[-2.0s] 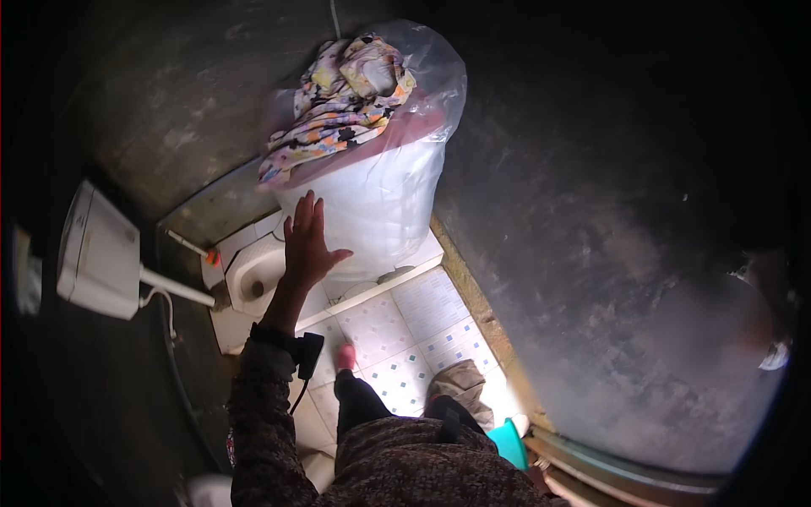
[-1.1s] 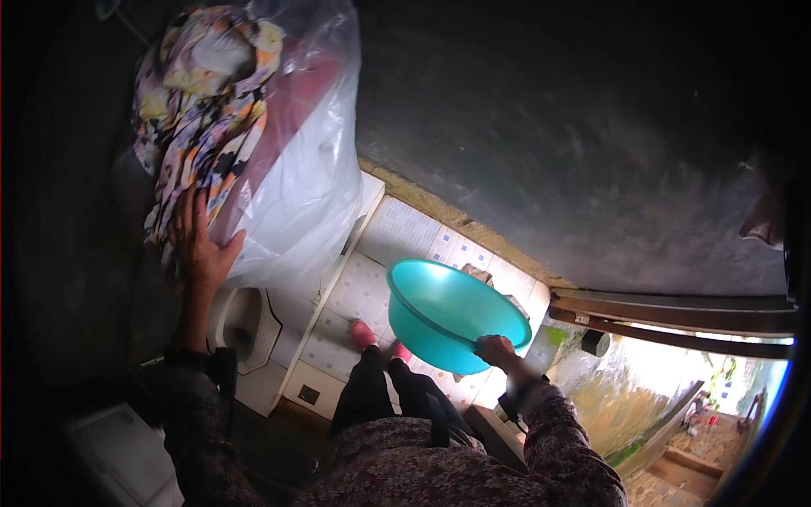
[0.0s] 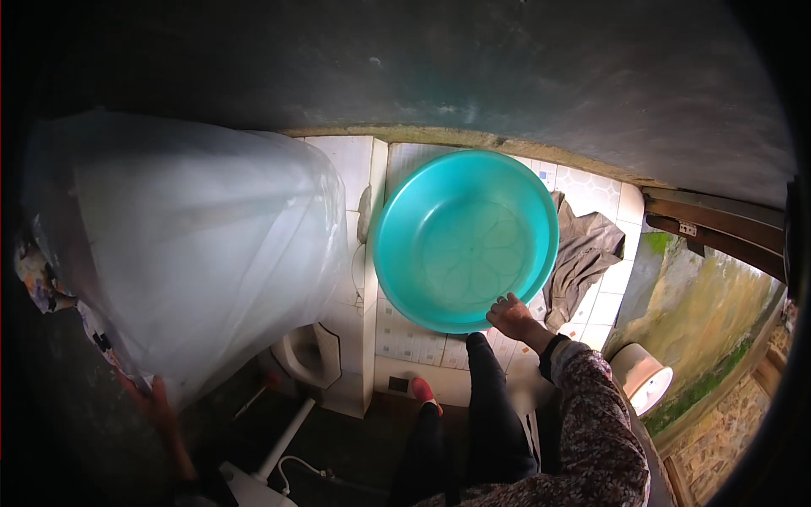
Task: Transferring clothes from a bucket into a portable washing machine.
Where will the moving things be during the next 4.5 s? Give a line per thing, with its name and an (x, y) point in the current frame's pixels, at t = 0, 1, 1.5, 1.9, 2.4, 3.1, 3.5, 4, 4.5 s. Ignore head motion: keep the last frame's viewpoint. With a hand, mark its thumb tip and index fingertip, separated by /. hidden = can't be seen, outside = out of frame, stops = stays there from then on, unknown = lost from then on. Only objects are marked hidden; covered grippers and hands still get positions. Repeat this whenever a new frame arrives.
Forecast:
teal plastic basin: (466, 241) (456, 225) (455, 232) stops
floral patterned cloth: (57, 298) (57, 298) (57, 298) (57, 298) (57, 298) (56, 255) (42, 328) hidden hidden
left hand: (151, 379)/(118, 360) (127, 408)/(115, 392) (168, 385)/(124, 365) (179, 369)/(127, 357) (175, 367)/(127, 355) (125, 374)/(70, 340) (101, 353)/(59, 324) unknown
right hand: (495, 320)/(497, 319) (490, 299)/(492, 299) (484, 329)/(476, 317) (505, 344)/(505, 327) (381, 315)/(381, 221) (72, 141)/(108, 66) unknown

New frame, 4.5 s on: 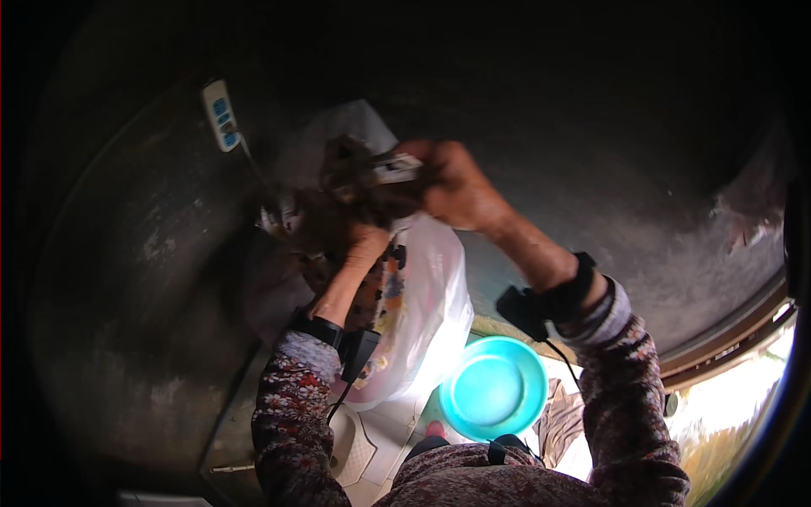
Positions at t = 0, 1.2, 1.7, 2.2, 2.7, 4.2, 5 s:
floral patterned cloth: (355, 209) (436, 251) (438, 243) (432, 243) (427, 238) (528, 214) (540, 197)
large clear plastic bag: (405, 285) (354, 231) (345, 244) (344, 245) (355, 299) (452, 169) (376, 195)
left hand: (395, 210)/(378, 190) (390, 292)/(391, 269) (317, 316)/(300, 288) (323, 290)/(320, 277) (267, 244)/(266, 235) (376, 195)/(380, 184) (248, 118)/(250, 89)
right hand: (392, 194)/(380, 175) (492, 226)/(492, 191) (515, 215)/(511, 180) (527, 218)/(518, 184) (510, 219)/(503, 187) (642, 259)/(634, 188) (652, 235)/(637, 182)

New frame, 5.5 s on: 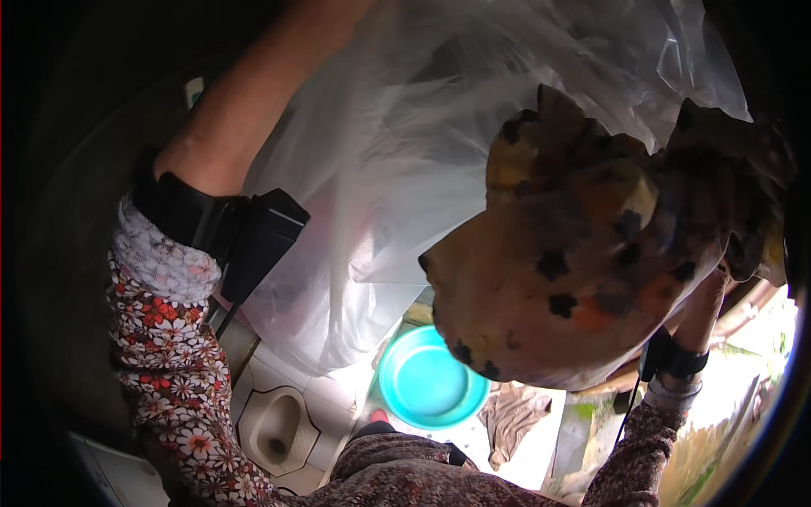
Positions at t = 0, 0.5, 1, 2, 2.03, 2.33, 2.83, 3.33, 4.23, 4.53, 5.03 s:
floral patterned cloth: (596, 247) (678, 335) (586, 437) hidden hidden hidden outside outside outside stops
large clear plastic bag: (405, 152) (642, 213) (667, 392) hidden hidden hidden outside outside outside stops
left hand: outside (617, 163)/(621, 136) (625, 408)/(639, 404) unknown
right hand: (689, 340)/(700, 295) (659, 347)/(710, 277) (591, 431)/(654, 415) unknown

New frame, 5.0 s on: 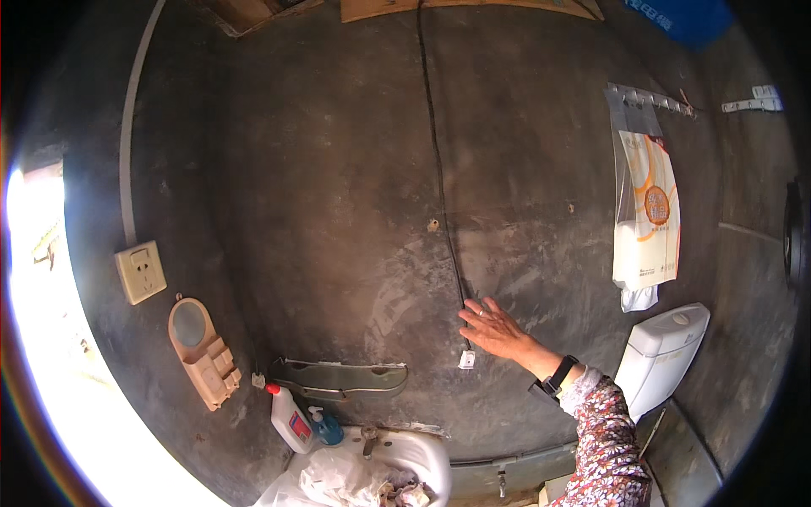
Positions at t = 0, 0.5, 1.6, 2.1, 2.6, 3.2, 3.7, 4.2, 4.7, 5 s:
left hand: (396, 446)/(393, 434) (366, 488)/(363, 479) unknown
right hand: (472, 336)/(468, 328) (408, 351)/(395, 349) outside unknown

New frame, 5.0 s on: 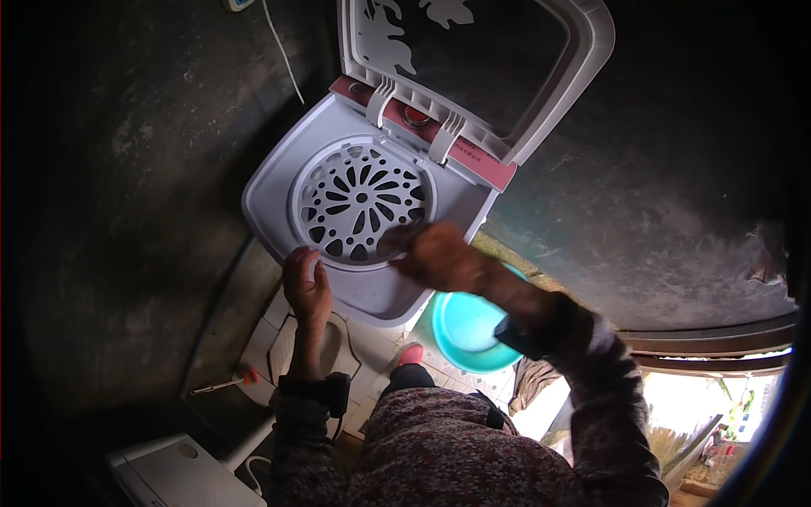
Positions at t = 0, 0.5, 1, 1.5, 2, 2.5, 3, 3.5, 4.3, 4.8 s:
round hinged inner lid with petal cutouts: (362, 198) (359, 198) (378, 128) (414, 99) (407, 103) stops
white slotted plastic disc: hidden hidden (371, 233) (371, 233) (371, 233) (364, 234) (380, 243) (355, 219) (678, 337) (643, 427)
left hand: (319, 265)/(316, 254) (314, 277)/(318, 263) (314, 281)/(319, 265) (314, 281)/(320, 267) (345, 211)/(357, 207) (375, 218)/(376, 213) (389, 224)/(392, 218) (338, 206)/(337, 207) (653, 305)/(657, 307) (637, 422)/(653, 430)
right hand: (396, 267)/(384, 243) (368, 281)/(358, 263) (420, 136)/(419, 109) (480, 97)/(467, 71) (429, 308)/(414, 274) (418, 318)/(409, 285) (437, 314)/(431, 288) (427, 321)/(416, 290) (607, 365)/(639, 342) (609, 455)/(619, 448)

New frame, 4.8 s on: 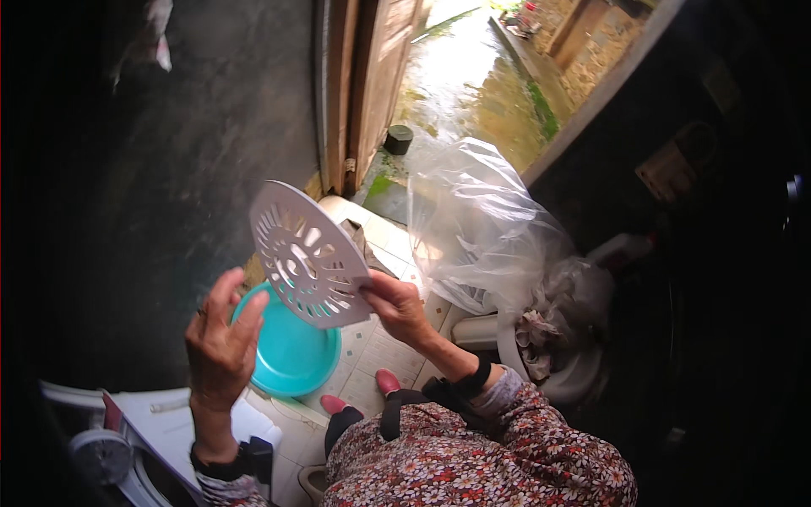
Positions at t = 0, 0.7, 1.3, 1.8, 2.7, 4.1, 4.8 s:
white slotted plastic disc: (308, 256) (585, 290) (583, 298) (572, 292) stops
white drain hose: (187, 402) (187, 402) (187, 402) (187, 402) (187, 402) (196, 399) (237, 354)
left hand: (253, 321)/(259, 297) (275, 384)/(272, 376) (278, 392)/(275, 382) (279, 415)/(273, 403) (268, 459)/(255, 451) (156, 406)/(171, 401) (243, 369)/(228, 363)
right hand: (363, 291)/(355, 274) (580, 331)/(583, 328) (573, 334)/(573, 332) (535, 318)/(532, 313) (498, 233)/(506, 222) (442, 363)/(444, 355) (444, 366)/(448, 356)

